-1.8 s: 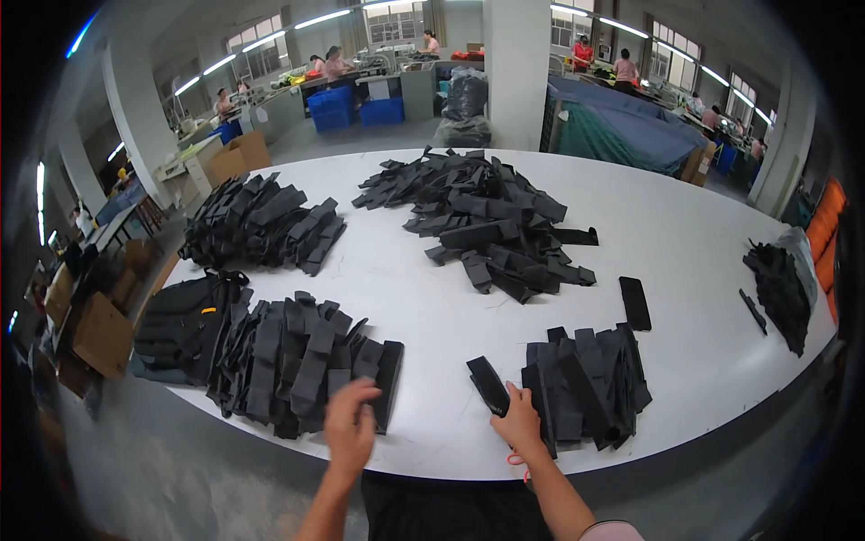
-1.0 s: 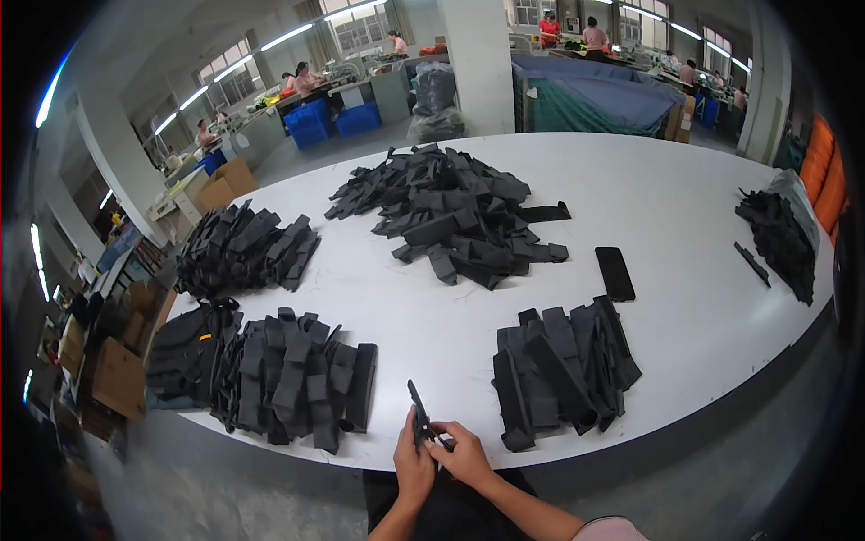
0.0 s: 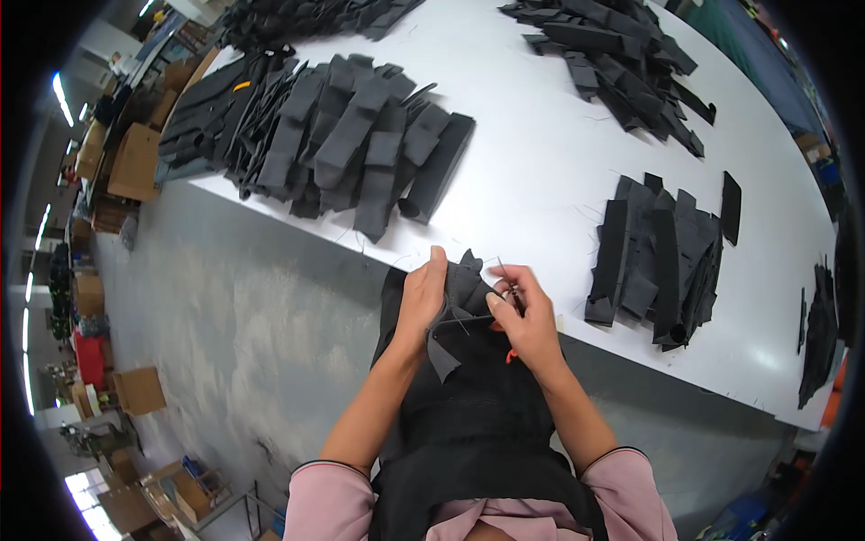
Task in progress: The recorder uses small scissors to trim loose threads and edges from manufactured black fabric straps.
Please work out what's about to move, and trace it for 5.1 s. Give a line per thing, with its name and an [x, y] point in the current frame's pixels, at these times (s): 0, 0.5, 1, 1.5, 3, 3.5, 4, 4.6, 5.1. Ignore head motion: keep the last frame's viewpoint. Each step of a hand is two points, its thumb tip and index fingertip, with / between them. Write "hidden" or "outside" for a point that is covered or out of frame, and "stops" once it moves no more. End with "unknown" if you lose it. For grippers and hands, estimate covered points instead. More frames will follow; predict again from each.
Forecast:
black fabric strap: [462, 300] [451, 312] [452, 318] [452, 322] [459, 328] [457, 331] [459, 329] [451, 335] [440, 341]
small thread snips with orange cord: [514, 292] [469, 292] [475, 298] [479, 311] [475, 313] [469, 317] [470, 314] [468, 320] [457, 325]
left hand: [434, 245]/[450, 281] [428, 255]/[439, 295] [431, 261]/[436, 295] [435, 266]/[439, 297] [451, 275]/[439, 304] [450, 277]/[438, 306] [452, 278]/[440, 307] [439, 277]/[437, 308] [432, 284]/[442, 319]
right hand: [487, 307]/[488, 285] [478, 307]/[474, 281] [480, 310]/[477, 288] [484, 323]/[483, 299] [488, 327]/[486, 310] [482, 333]/[479, 313] [497, 332]/[491, 319] [482, 328]/[478, 312] [476, 332]/[464, 315]

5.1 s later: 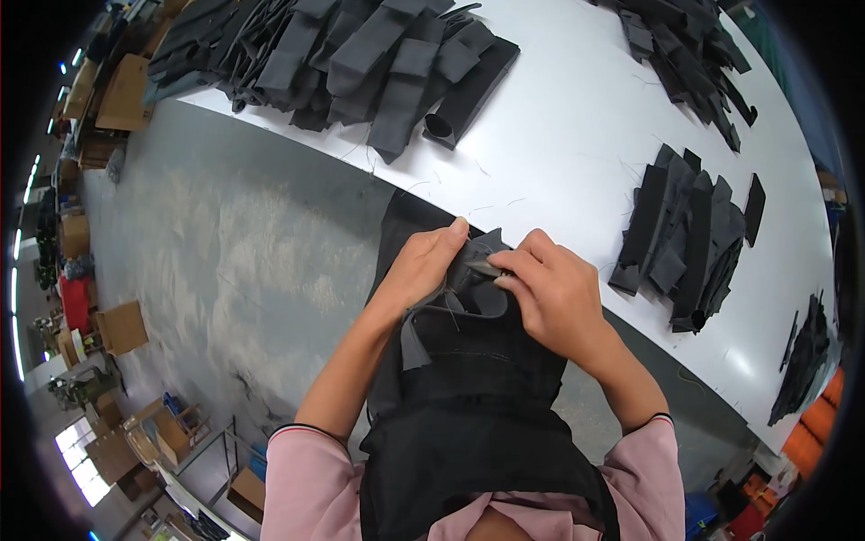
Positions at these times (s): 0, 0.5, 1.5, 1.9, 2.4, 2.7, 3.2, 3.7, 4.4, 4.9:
black fabric strap: [462, 287] [457, 295] [460, 297] [471, 288] [471, 285] [479, 287] [435, 269] [454, 286] [438, 263] [452, 240]
small thread snips with orange cord: [489, 270] [484, 282] [483, 314] [591, 260] [504, 274] [515, 273] [493, 261] [483, 267] [569, 270] [498, 256]
left hand: [463, 218]/[466, 260] [470, 227]/[470, 271] [482, 240]/[473, 281] [467, 232]/[454, 263] [474, 220]/[463, 252] [479, 233]/[470, 252] [418, 208]/[425, 233] [445, 216]/[435, 246] [424, 219]/[414, 243] [449, 282]/[442, 240]
right hand: [509, 282]/[501, 260] [512, 288]/[504, 274] [508, 310]/[484, 302] [547, 268]/[550, 269] [497, 281]/[507, 270] [511, 278]/[513, 271] [458, 274]/[478, 256] [482, 273]/[483, 263] [531, 270]/[525, 274] [470, 250]/[466, 248]

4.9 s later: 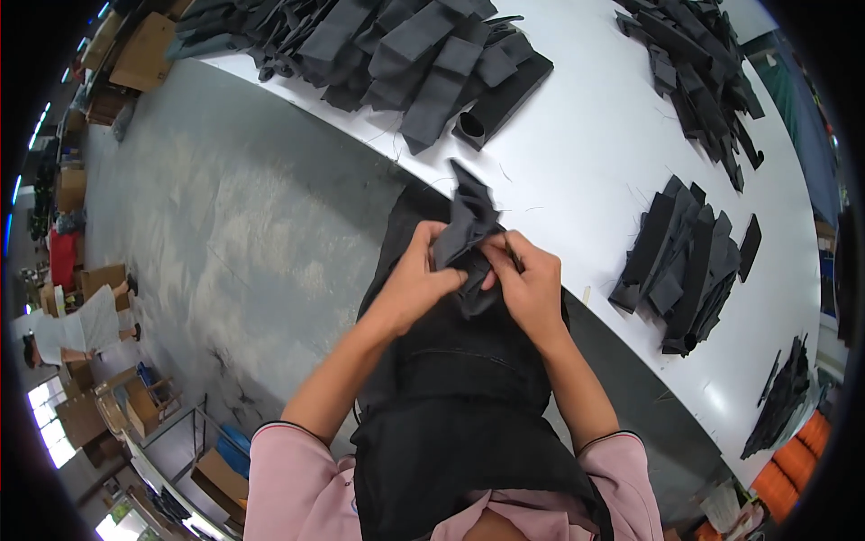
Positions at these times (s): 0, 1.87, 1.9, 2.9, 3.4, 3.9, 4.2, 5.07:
black fabric strap: [469, 237] [440, 222] [439, 223] [336, 259] [275, 258] [258, 291] [229, 289] [287, 247]
small thread snips with orange cord: [514, 257] [477, 304] [474, 306] [411, 297] [374, 280] [366, 322] [365, 303] [372, 267]
left hand: [461, 277]/[458, 236] [418, 211]/[461, 202] [416, 212]/[460, 202] [308, 250]/[337, 219] [263, 259]/[286, 219] [249, 292]/[269, 244] [242, 312]/[254, 276] [266, 271]/[291, 229]
right hand: [488, 248]/[482, 246] [476, 309]/[486, 289] [474, 313]/[483, 293] [415, 312]/[411, 295] [365, 289]/[355, 276] [337, 336]/[336, 325] [352, 324]/[342, 296] [375, 277]/[367, 255]

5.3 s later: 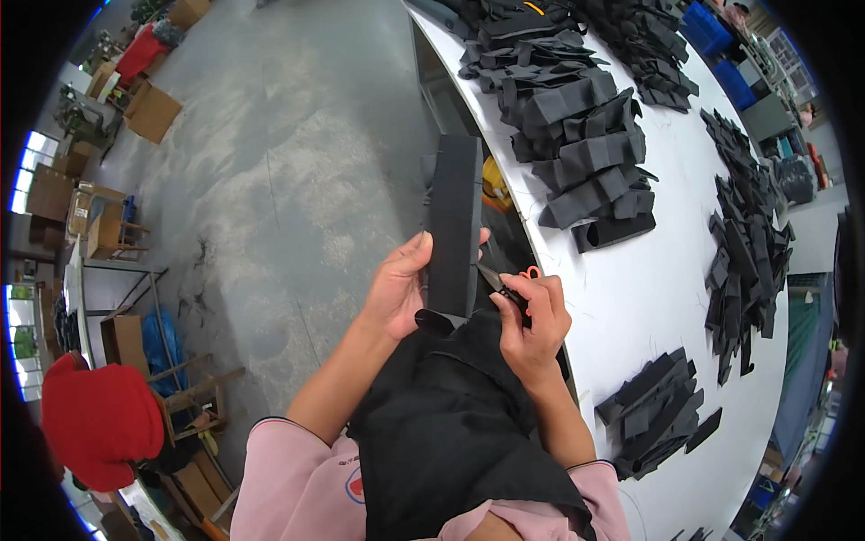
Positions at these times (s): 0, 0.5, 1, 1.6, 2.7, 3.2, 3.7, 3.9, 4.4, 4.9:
black fabric strap: [453, 230] [437, 232] [432, 231] [421, 234] [429, 236] [437, 242] [451, 261] [456, 263] [465, 270] [468, 281]
small thread snips with orange cord: [503, 287] [472, 289] [468, 291] [452, 317] [453, 311] [461, 313] [502, 258] [510, 260] [506, 268] [512, 259]
left hand: [424, 232]/[461, 222] [419, 238]/[450, 225] [417, 240]/[444, 226] [398, 222]/[429, 211] [412, 224]/[435, 215] [415, 234]/[440, 223] [425, 261]/[453, 255] [428, 262]/[460, 264] [442, 268]/[468, 268] [454, 277]/[471, 275]
right hand: [497, 292]/[510, 278] [469, 297]/[479, 277] [465, 300]/[472, 280] [449, 322]/[456, 302] [450, 317]/[458, 300] [458, 320]/[466, 304] [496, 268]/[507, 251] [502, 266]/[516, 249] [503, 273]/[514, 260] [505, 263]/[518, 248]

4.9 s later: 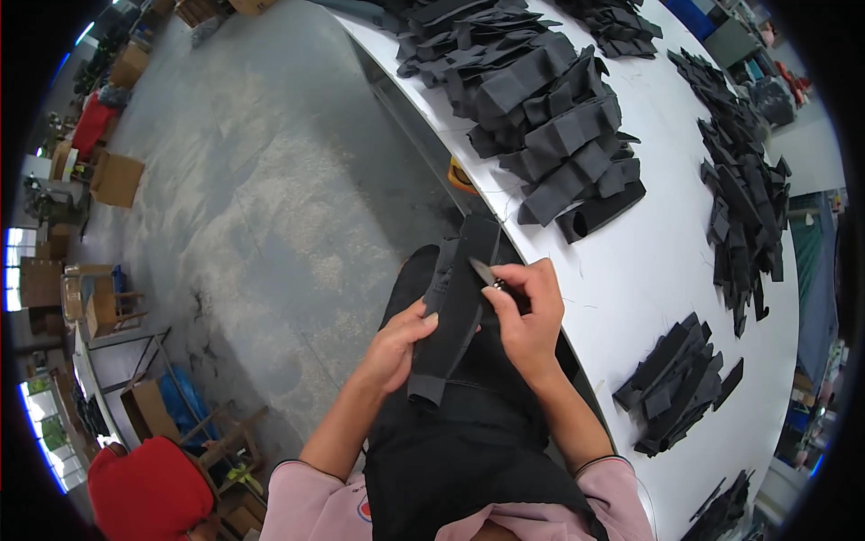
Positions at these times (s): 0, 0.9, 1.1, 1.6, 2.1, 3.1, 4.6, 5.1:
black fabric strap: [453, 308] [460, 268] [450, 271] [446, 262] [447, 249] [451, 252] [473, 303] [475, 302]
small thread snips with orange cord: [495, 280] [516, 248] [558, 239] [495, 253] [500, 267] [525, 270] [510, 301] [498, 298]
left hand: [436, 310]/[456, 299] [460, 304]/[467, 263] [460, 299]/[468, 254] [447, 280]/[455, 244] [451, 287]/[459, 241] [457, 292]/[468, 249] [478, 303]/[485, 296] [482, 304]/[487, 296]
right hand: [488, 285]/[498, 266] [485, 265]/[491, 265] [526, 247]/[524, 248] [490, 261]/[499, 243] [502, 279]/[512, 259] [508, 272]/[510, 259] [516, 313]/[522, 294] [502, 307]/[509, 289]

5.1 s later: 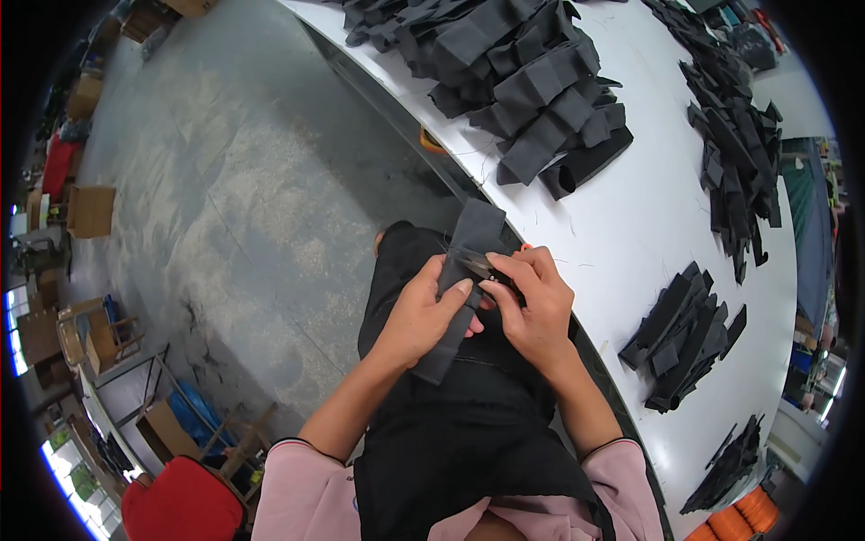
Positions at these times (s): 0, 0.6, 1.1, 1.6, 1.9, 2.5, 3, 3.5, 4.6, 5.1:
small thread snips with orange cord: [487, 272] [510, 276] [500, 313] [479, 292] [484, 293] [490, 293] [488, 310] [501, 302] [519, 272] [527, 278]
left hand: [470, 280]/[474, 270] [479, 284]/[481, 270] [476, 290]/[470, 271] [470, 299]/[471, 284] [468, 296]/[468, 275] [454, 266]/[461, 246] [458, 261]/[465, 257] [460, 265]/[464, 257] [471, 286]/[475, 280] [472, 290]/[477, 278]
right hand: [491, 280]/[497, 261] [485, 283]/[491, 265] [489, 308]/[487, 290] [489, 304]/[492, 282] [494, 302]/[499, 287] [498, 303]/[504, 282] [497, 319]/[505, 299] [508, 313]/[518, 299] [524, 282]/[534, 266] [526, 289]/[538, 273]

